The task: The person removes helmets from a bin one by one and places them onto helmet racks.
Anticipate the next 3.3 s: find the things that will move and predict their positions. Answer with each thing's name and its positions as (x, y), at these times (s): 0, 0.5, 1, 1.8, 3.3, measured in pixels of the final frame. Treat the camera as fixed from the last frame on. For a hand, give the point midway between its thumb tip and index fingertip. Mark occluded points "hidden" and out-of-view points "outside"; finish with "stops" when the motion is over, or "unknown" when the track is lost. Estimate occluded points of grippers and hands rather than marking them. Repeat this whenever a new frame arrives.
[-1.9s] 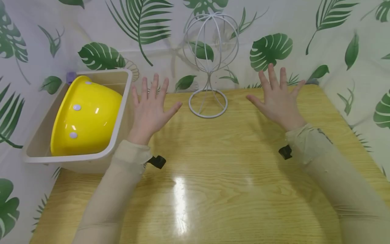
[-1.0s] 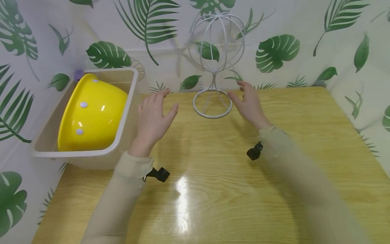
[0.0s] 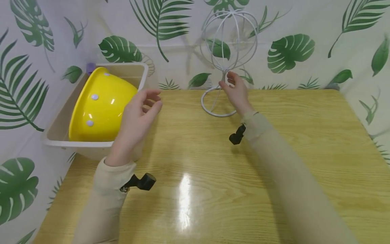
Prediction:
left hand: (170, 99) (139, 92) (113, 87) (102, 94) (104, 90)

